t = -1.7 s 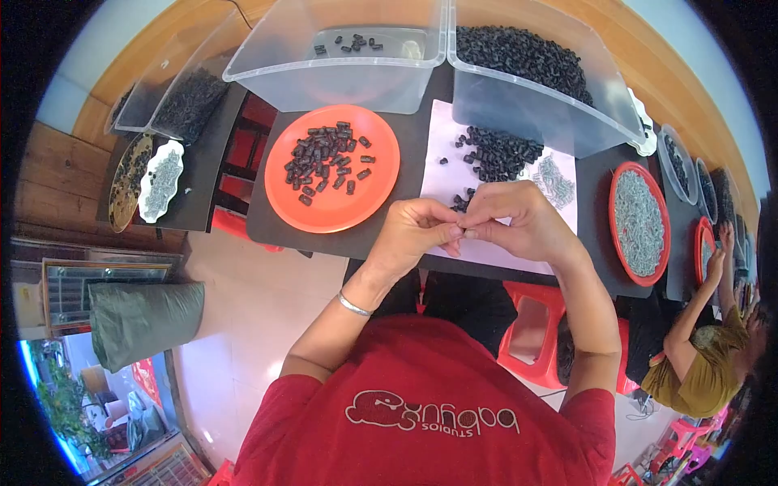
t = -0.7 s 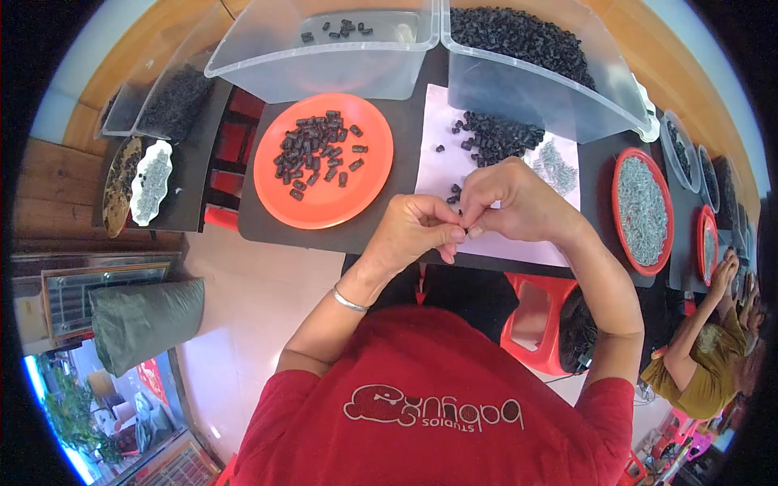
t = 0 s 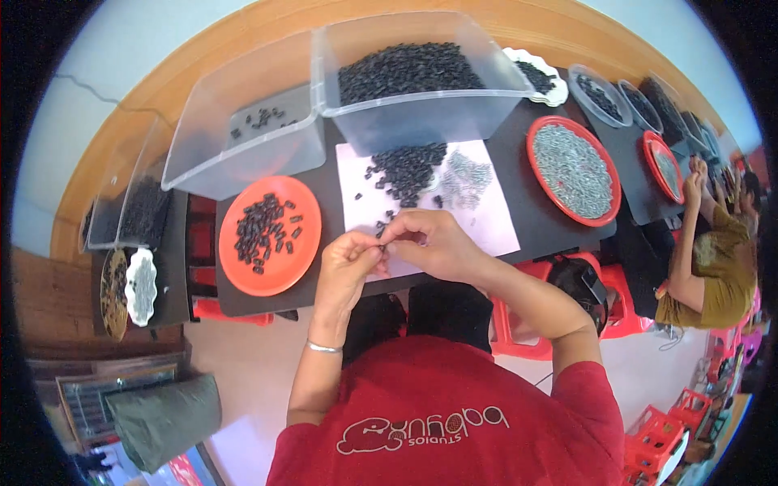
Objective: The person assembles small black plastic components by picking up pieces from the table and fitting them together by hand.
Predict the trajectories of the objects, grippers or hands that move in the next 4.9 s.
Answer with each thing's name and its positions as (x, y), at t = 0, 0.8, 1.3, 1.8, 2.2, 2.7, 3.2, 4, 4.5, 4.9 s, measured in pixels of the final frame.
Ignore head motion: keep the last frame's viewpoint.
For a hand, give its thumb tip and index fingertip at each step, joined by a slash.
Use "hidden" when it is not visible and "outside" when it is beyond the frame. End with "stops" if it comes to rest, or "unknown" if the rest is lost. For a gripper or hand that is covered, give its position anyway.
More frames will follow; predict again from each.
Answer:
small black plastic piece: (382, 247) (391, 236) (396, 229) (383, 240) (382, 247) (368, 231) (361, 237) (371, 238) (379, 240) (386, 234)
left hand: (378, 251)/(376, 245) (389, 250)/(400, 239) (389, 234)/(389, 222) (378, 242)/(381, 234) (380, 247)/(382, 240) (363, 237)/(365, 228) (353, 241)/(358, 234) (362, 243)/(368, 232) (369, 243)/(373, 232) (379, 241)/(379, 233)
right hand: (394, 246)/(387, 242) (404, 227)/(397, 242) (418, 235)/(404, 241) (545, 106)/(542, 123) (553, 46)/(557, 61) (486, 176)/(483, 166) (481, 193)/(477, 187) (435, 230)/(433, 225) (390, 236)/(392, 231) (389, 237)/(394, 233)

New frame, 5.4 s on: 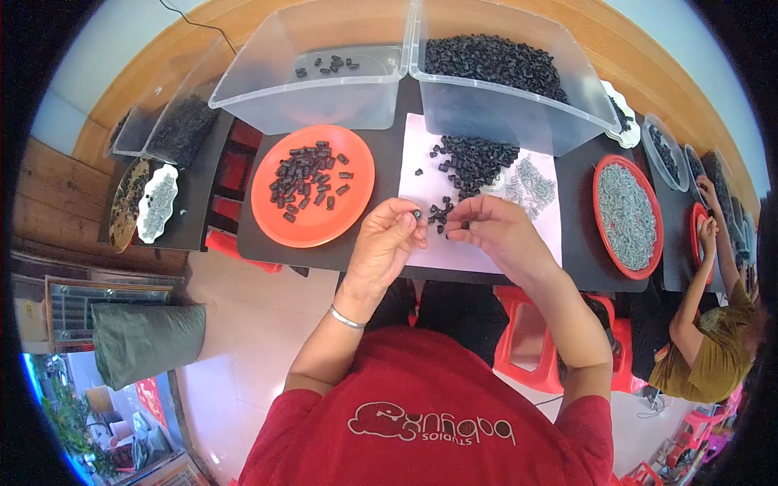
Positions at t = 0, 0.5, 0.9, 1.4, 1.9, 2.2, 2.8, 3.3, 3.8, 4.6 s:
small black plastic piece: (417, 215) (416, 216) (416, 216) (418, 217) (418, 217) (420, 216) (428, 216) (436, 220) (443, 233) (439, 230)
small black plastic cap: (464, 225) (454, 219) (442, 216) (447, 206) (435, 211) (430, 214) (434, 213) (440, 217) hidden hidden
left hand: (406, 216)/(412, 210) (405, 215)/(412, 211) (403, 218)/(412, 211) (405, 218)/(414, 211) (405, 218)/(415, 211) (407, 219)/(415, 211) (418, 220)/(422, 210) (428, 222)/(430, 214) (440, 232)/(435, 202) (433, 227)/(430, 194)
right hand: (464, 215)/(454, 211) (457, 208)/(447, 209) (448, 224)/(438, 208) (447, 213)/(442, 193) (442, 217)/(431, 200) (439, 218)/(435, 190) (445, 214)/(443, 190) (442, 217)/(439, 193) (453, 239)/(438, 226) (447, 237)/(427, 218)

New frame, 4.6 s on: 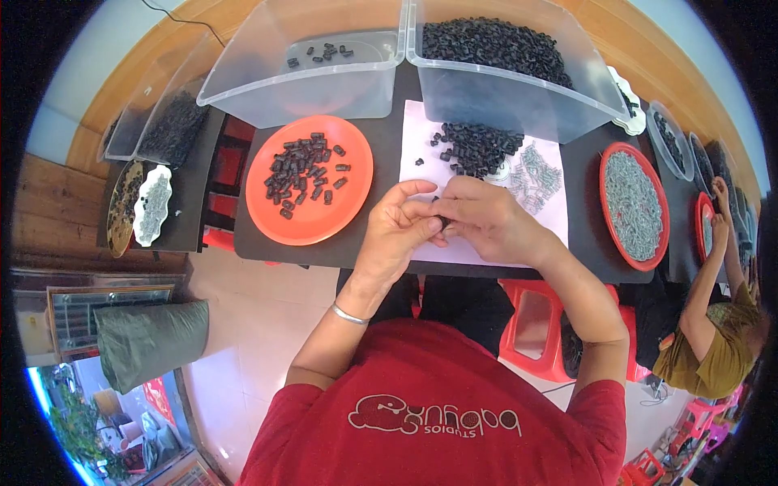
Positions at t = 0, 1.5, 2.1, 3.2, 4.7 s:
small black plastic piece: hidden hidden hidden (459, 250) (441, 211)
left hand: (436, 220)/(432, 185) (477, 195)/(486, 180) (458, 196)/(468, 183) (457, 258)/(462, 239) (441, 221)/(446, 200)
right hand: (451, 231)/(430, 212) (533, 234)/(531, 228) (518, 218)/(520, 205) (466, 253)/(457, 254) (503, 214)/(503, 208)

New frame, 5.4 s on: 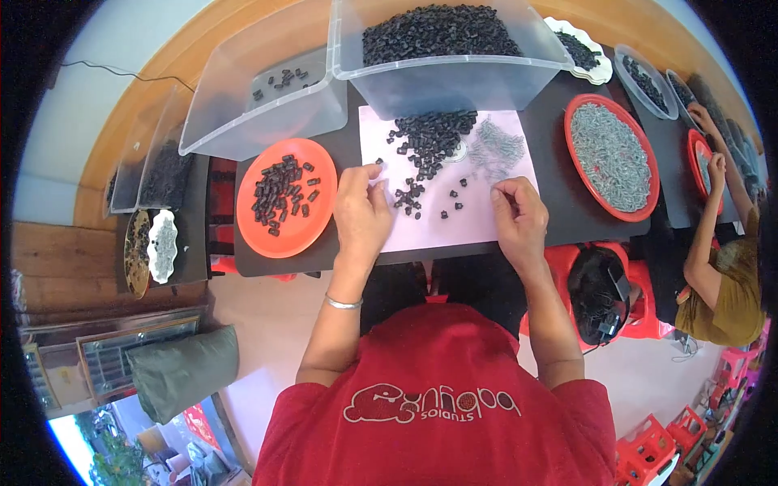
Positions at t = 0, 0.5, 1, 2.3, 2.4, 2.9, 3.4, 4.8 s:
pile of black plastic pieces: (432, 137) (432, 137) (432, 137) (439, 131) (438, 131) (435, 149) (421, 156) (421, 156)
left hand: (379, 187)/(377, 166) (393, 184)/(394, 168) (400, 185)/(402, 178) (446, 163)/(439, 122) (448, 159)/(439, 121) (420, 201)/(426, 160) (372, 190)/(377, 168) (396, 172)/(390, 161)

